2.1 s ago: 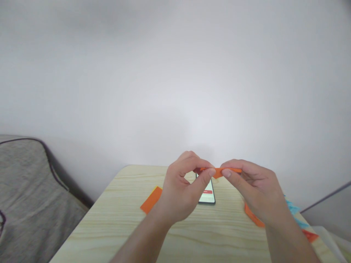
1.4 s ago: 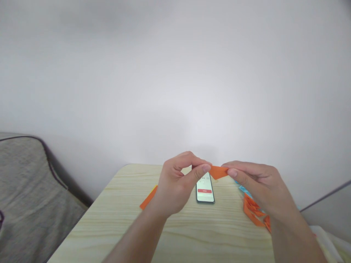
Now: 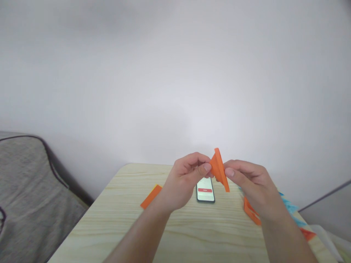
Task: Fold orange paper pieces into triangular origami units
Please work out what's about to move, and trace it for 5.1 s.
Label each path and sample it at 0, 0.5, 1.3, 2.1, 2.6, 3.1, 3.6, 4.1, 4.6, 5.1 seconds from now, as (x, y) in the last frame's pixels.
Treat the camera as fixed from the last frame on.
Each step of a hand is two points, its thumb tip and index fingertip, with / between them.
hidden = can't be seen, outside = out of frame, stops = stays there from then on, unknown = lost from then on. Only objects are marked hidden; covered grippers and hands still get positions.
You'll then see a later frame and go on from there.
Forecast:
folded orange origami paper: (219, 169) (220, 172) (233, 185) (223, 180) (217, 175) (214, 172) (213, 171) (213, 170) (211, 168) (211, 168)
left hand: (214, 165)/(216, 169) (214, 167)/(216, 165) (229, 188)/(232, 174) (216, 170)/(221, 167) (210, 163)/(213, 169) (208, 161)/(210, 160) (213, 164)/(212, 161) (216, 169)/(213, 164) (213, 174)/(213, 163) (213, 175)/(215, 164)
right hand: (225, 171)/(216, 170) (225, 171)/(219, 166) (216, 182)/(219, 176) (223, 173)/(223, 170) (217, 172)/(215, 171) (214, 171)/(213, 164) (216, 175)/(215, 164) (218, 172)/(215, 166) (218, 179)/(216, 175) (216, 175)/(216, 174)

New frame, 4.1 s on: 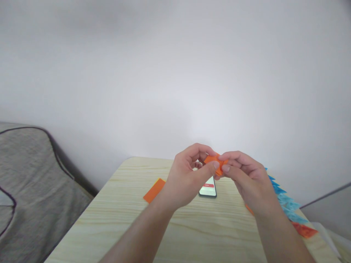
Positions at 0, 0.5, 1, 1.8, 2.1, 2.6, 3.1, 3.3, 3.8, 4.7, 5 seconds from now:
folded orange origami paper: (217, 164) (215, 161) (215, 162) (221, 163) (222, 160) (223, 157) (223, 168) (223, 165) (215, 163) (222, 174) (221, 166)
left hand: (220, 162)/(218, 157) (217, 168)/(217, 157) (217, 169)/(219, 158) (220, 164)/(217, 174) (221, 162)/(221, 171) (219, 164)/(218, 173) (215, 169)/(214, 178) (221, 166)/(221, 174) (213, 161)/(212, 170) (224, 173)/(219, 185) (221, 162)/(211, 175)
right hand: (223, 166)/(220, 160) (222, 173)/(220, 169) (220, 169)/(220, 168) (230, 161)/(230, 163) (222, 165)/(225, 175) (225, 164)/(227, 175) (222, 167)/(224, 173) (223, 165)/(226, 173) (223, 164)/(222, 172) (222, 165)/(224, 172) (225, 160)/(222, 161)

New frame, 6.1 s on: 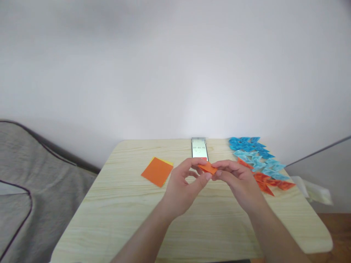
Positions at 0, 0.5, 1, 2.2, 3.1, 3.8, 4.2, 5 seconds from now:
folded orange origami paper: (208, 169) (202, 192) stops
left hand: (209, 175)/(207, 164) (198, 198)/(204, 191) (199, 198)/(202, 196) (198, 193)/(197, 195) (198, 191)/(196, 192) (197, 191)/(202, 190) stops
right hand: (215, 172)/(213, 166) (211, 197)/(205, 193) (210, 200)/(206, 195) (208, 192)/(208, 193) (207, 189)/(210, 193) (206, 191)/(210, 189) (211, 191)/(210, 190) (212, 190)/(210, 190)

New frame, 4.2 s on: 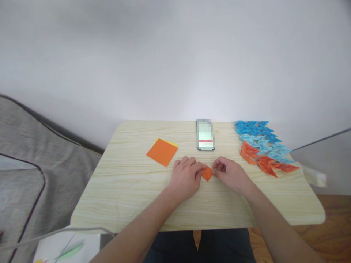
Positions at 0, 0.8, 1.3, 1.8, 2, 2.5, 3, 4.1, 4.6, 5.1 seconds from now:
folded orange origami paper: (207, 173) (207, 173) (206, 173) (209, 168) (214, 169) (212, 171) (206, 172) stops
left hand: (202, 171)/(206, 169) (202, 171)/(206, 167) (202, 170)/(207, 167) (204, 169)/(205, 168) (207, 169)/(206, 168) (206, 173)/(209, 173) (201, 175)/(202, 176) (201, 171)/(201, 170) (201, 172)/(208, 168) (203, 179)/(208, 170)
right hand: (215, 171)/(215, 170) (216, 170)/(214, 170) (210, 171)/(213, 171) (211, 172)/(213, 167) (213, 173)/(212, 168) (214, 174)/(211, 174) (213, 177)/(212, 177) (211, 172)/(214, 172) (214, 173)/(212, 172) (210, 176)/(211, 174)

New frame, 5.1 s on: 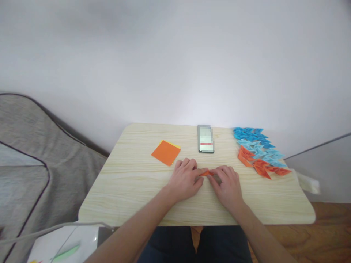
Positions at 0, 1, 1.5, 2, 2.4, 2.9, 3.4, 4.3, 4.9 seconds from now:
folded orange origami paper: (207, 173) (209, 120) (211, 111) (218, 104) (216, 108) (214, 112) (212, 120) (213, 112) (212, 116)
left hand: (203, 178)/(209, 170) (204, 121)/(209, 121) (206, 112)/(207, 110) (215, 112)/(216, 106) (213, 113)/(218, 104) (211, 114)/(213, 112) (211, 118)/(214, 120) (210, 108)/(211, 108) (208, 120)/(213, 122)
right hand: (210, 176)/(211, 174) (214, 119)/(212, 119) (216, 112)/(215, 112) (217, 111)/(213, 110) (215, 113)/(216, 113) (215, 115)/(215, 117) (215, 117)/(215, 118) (214, 118)/(212, 115) (216, 123)/(213, 121)

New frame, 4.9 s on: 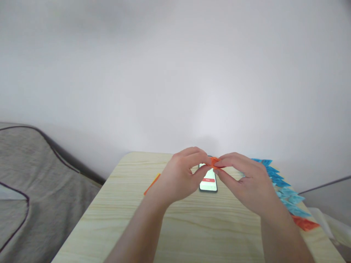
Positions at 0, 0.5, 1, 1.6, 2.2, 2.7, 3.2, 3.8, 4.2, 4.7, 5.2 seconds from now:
folded orange origami paper: (214, 161) (214, 163) (216, 164) (217, 165) (220, 164) (219, 164) (221, 164) (220, 162) stops
left hand: (209, 167)/(216, 169) (213, 169)/(213, 170) (217, 171)/(217, 169) (216, 169)/(216, 168) (216, 169)/(214, 163) (216, 167)/(213, 163) (218, 166)/(219, 168) (214, 162)/(214, 167) (215, 162)/(215, 168) (212, 160)/(212, 162) (215, 165)/(220, 154)
right hand: (219, 169)/(215, 168) (219, 169)/(218, 167) (221, 171)/(217, 169) (221, 172)/(218, 170) (221, 169)/(220, 163) (220, 169)/(219, 170) (223, 168)/(221, 171) (224, 167)/(221, 170) (226, 166)/(225, 171) (231, 163)/(227, 157) (227, 163)/(226, 161)

